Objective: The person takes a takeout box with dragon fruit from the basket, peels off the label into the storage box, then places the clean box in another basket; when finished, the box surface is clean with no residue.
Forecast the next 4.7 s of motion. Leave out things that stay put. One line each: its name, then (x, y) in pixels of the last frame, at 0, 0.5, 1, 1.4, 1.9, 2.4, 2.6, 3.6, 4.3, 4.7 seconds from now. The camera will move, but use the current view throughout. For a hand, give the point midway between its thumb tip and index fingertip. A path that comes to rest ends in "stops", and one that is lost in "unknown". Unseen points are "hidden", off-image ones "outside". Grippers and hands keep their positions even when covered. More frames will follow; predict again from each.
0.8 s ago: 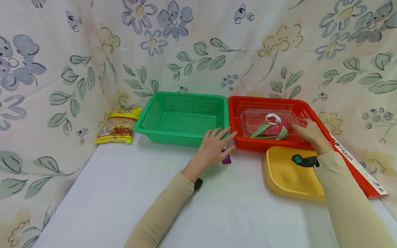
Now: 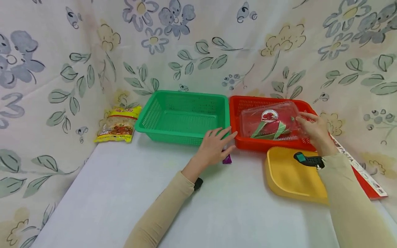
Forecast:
clear plastic takeout box with dragon fruit: (271, 122) (275, 116) (275, 117) (267, 125) (246, 143) (231, 162) (228, 168) (222, 177) stops
round red and white sticker label: (270, 115) (277, 106) (280, 105) (270, 113) (250, 131) (236, 150) (231, 156) (225, 166) stops
left hand: (236, 140) (235, 140) (224, 135) (198, 122) (183, 118) (176, 117) (176, 117) (176, 117) (190, 116) (204, 148)
right hand: (299, 114) (310, 110) (315, 113) (308, 120) (288, 136) (274, 157) (269, 164) (259, 175) stops

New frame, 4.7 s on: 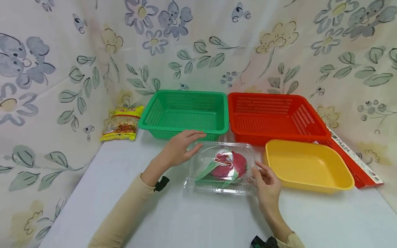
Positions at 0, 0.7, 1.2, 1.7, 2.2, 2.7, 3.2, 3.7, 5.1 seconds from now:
round red and white sticker label: (224, 157) (224, 157) (224, 157) (224, 157) (221, 159) (222, 161) (223, 161) (225, 158) (270, 142)
left hand: (204, 141) (203, 155) (201, 156) stops
right hand: (255, 166) (256, 166) (254, 166) (249, 158) (225, 160) (229, 159) (230, 157) (233, 155) (278, 141)

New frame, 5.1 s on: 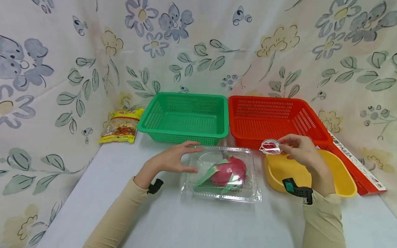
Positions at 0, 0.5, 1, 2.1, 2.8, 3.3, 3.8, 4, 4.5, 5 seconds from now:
round red and white sticker label: (270, 147) (285, 160) (285, 162) (283, 168) (283, 173) (283, 173) (283, 173) (283, 173) (283, 173) hidden
right hand: (279, 145) (294, 159) (293, 161) (291, 164) (293, 167) (289, 154) (261, 153) (251, 154) (244, 154) (244, 154)

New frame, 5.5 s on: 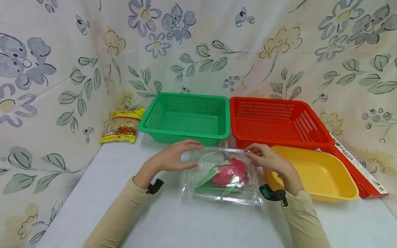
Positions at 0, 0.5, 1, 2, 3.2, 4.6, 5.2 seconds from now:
clear plastic takeout box with dragon fruit: (223, 175) (223, 175) (222, 175) (222, 175) (219, 174) (215, 175) (212, 171)
left hand: (200, 157) (188, 144) (165, 124) (154, 122) (153, 123) stops

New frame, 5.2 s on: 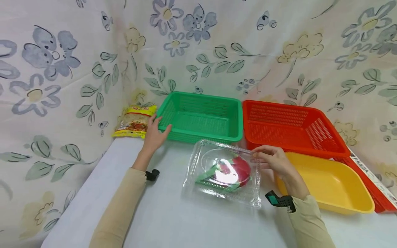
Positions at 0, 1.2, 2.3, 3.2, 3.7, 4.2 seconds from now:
clear plastic takeout box with dragon fruit: (224, 172) (226, 132) (208, 108) (201, 117) stops
right hand: (254, 154) (259, 113) (232, 91) (222, 100) (221, 102) (216, 100)

